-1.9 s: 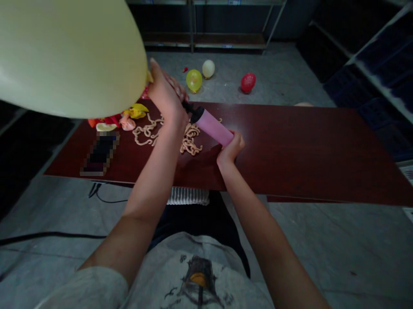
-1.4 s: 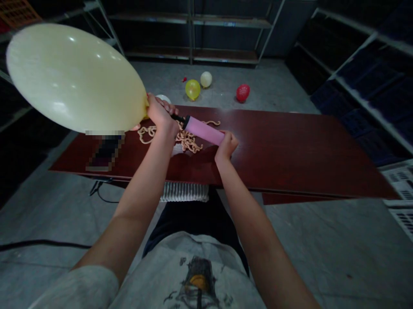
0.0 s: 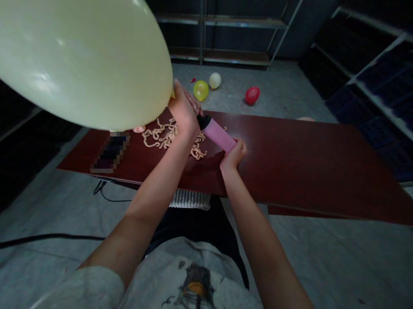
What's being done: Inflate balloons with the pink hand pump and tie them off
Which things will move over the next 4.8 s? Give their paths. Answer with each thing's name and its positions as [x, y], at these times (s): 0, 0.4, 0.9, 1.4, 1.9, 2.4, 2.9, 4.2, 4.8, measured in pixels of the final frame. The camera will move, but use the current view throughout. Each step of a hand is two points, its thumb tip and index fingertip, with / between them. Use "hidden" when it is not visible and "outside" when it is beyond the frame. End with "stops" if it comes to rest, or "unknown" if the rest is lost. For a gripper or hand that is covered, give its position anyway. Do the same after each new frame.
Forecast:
large pale yellow balloon: [84, 56] [76, 79] outside [31, 106] [83, 104] [21, 120] outside outside [94, 54]
pink hand pump: [215, 132] [202, 137] [191, 143] [212, 138] [206, 139] [197, 143] [206, 136] [193, 142] [211, 136]
left hand: [173, 82]/[184, 101] [146, 94]/[157, 114] [88, 98]/[97, 117] unknown
right hand: [240, 141]/[232, 141] [233, 142]/[223, 141] [231, 143]/[222, 142] [237, 144]/[229, 143] [236, 142]/[227, 141] [233, 141]/[224, 141] [235, 140]/[226, 141] [230, 141]/[222, 141] [234, 143]/[227, 142]

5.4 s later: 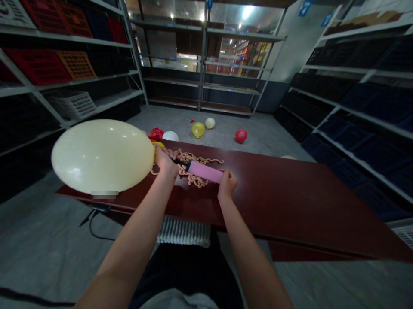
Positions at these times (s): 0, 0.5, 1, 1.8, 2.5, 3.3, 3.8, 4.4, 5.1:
large pale yellow balloon: [103, 156] [44, 142] [118, 93] [104, 142] [89, 101] [98, 146] [47, 121] [161, 80] [94, 118]
pink hand pump: [199, 170] [194, 171] [209, 162] [198, 171] [207, 166] [198, 170] [190, 166] [214, 161] [190, 165]
left hand: [157, 141]/[164, 155] [123, 134]/[125, 145] [171, 116]/[176, 128] [156, 144]/[152, 152] [155, 120]/[163, 137] [157, 144]/[156, 154] [115, 121]/[117, 135] [196, 116]/[197, 126] [147, 129]/[146, 139]
right hand: [226, 171]/[218, 171] [226, 170]/[217, 171] [230, 173]/[224, 171] [226, 171]/[219, 172] [232, 171]/[225, 171] [226, 170]/[218, 171] [221, 169]/[214, 171] [227, 170]/[220, 169] [217, 167]/[208, 169]

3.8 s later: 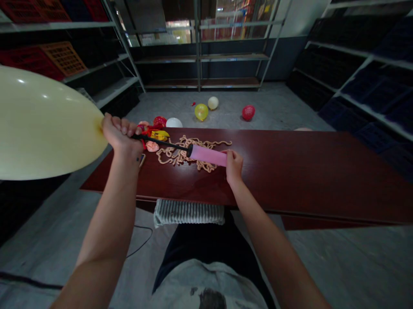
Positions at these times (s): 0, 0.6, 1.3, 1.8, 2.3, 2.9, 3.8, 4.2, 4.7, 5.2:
large pale yellow balloon: [44, 124] [149, 57] [90, 114] [44, 58] [144, 50] [63, 138] [106, 98] [121, 84] [76, 120] [68, 81]
pink hand pump: [196, 152] [221, 144] [197, 151] [204, 147] [222, 144] [205, 151] [223, 144] [215, 148] [201, 154] [213, 147]
left hand: [112, 115]/[117, 130] [195, 96]/[198, 108] [147, 119]/[147, 129] [119, 79]/[129, 101] [200, 90]/[205, 108] [144, 120]/[150, 133] unknown
right hand: [229, 151]/[221, 154] [236, 151]/[228, 151] [225, 150]/[215, 153] [230, 150]/[222, 153] [235, 150]/[228, 153] [235, 149]/[225, 150] [243, 149]/[234, 148] [238, 150]/[229, 151] [230, 151]/[222, 153] [238, 152]/[230, 152]

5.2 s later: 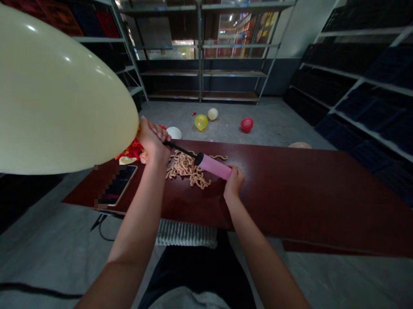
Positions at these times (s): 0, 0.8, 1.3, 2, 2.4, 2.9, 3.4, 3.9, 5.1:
large pale yellow balloon: [58, 96] [83, 143] [24, 137] [130, 113] [71, 171] outside [75, 101] [101, 116] [52, 81]
pink hand pump: [208, 163] [202, 166] [193, 163] [215, 157] [201, 162] [196, 163] [210, 157] [207, 160] [206, 159]
left hand: [144, 118]/[152, 133] [160, 141]/[162, 154] [107, 128]/[113, 142] [184, 120]/[192, 138] [160, 137]/[165, 154] [120, 131]/[122, 144] [160, 116]/[167, 127] [170, 137]/[173, 145] [135, 114]/[141, 127]
right hand: [234, 168]/[226, 168] [227, 164]/[219, 165] [224, 158]/[217, 160] [232, 160]/[227, 160] [228, 161]/[221, 161] [227, 162]/[220, 162] [237, 164]/[230, 162] [233, 162]/[227, 161] [233, 165]/[226, 164]

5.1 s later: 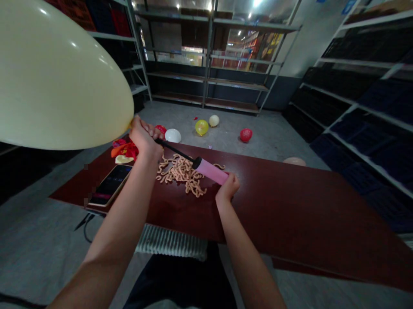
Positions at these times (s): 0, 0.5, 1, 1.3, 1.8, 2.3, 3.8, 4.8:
large pale yellow balloon: [58, 76] [138, 126] [83, 140] [36, 144] [70, 85] [147, 101] [144, 81] [51, 144]
pink hand pump: [203, 167] [209, 167] [199, 171] [193, 172] [205, 167] [212, 165] [217, 163] [193, 171]
left hand: [138, 115]/[142, 129] [181, 135]/[184, 146] [153, 138]/[151, 152] [124, 137]/[121, 148] [144, 104]/[147, 121] [188, 130]/[189, 140] [195, 113]/[198, 129] [135, 135]/[134, 148]
right hand: [229, 175]/[222, 173] [231, 175]/[225, 173] [226, 172]/[219, 171] [224, 173]/[218, 172] [230, 176]/[223, 173] [232, 175]/[225, 172] [232, 170]/[228, 169] [221, 172]/[216, 171]

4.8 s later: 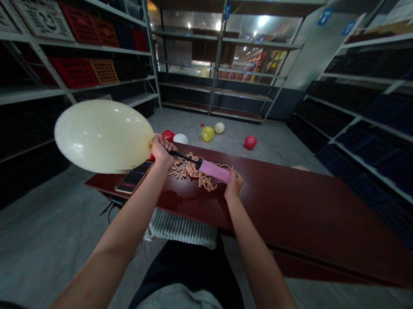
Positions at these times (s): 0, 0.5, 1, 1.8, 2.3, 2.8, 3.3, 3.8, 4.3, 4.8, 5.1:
large pale yellow balloon: [105, 136] [127, 98] [170, 92] [74, 120] [111, 71] [165, 122] [120, 127] [102, 85] [166, 100] [137, 133] [89, 122]
pink hand pump: [206, 167] [218, 161] [222, 163] [205, 167] [216, 161] [219, 165] [208, 168] [204, 162] [223, 161] [210, 163] [205, 165]
left hand: [161, 134]/[161, 144] [172, 101]/[177, 119] [201, 131]/[202, 138] [145, 127]/[148, 138] [174, 107]/[178, 118] [198, 133]/[198, 143] [173, 134]/[173, 148] [151, 106]/[152, 121] [201, 122]/[204, 133] [181, 137]/[183, 145] [155, 132]/[156, 141]

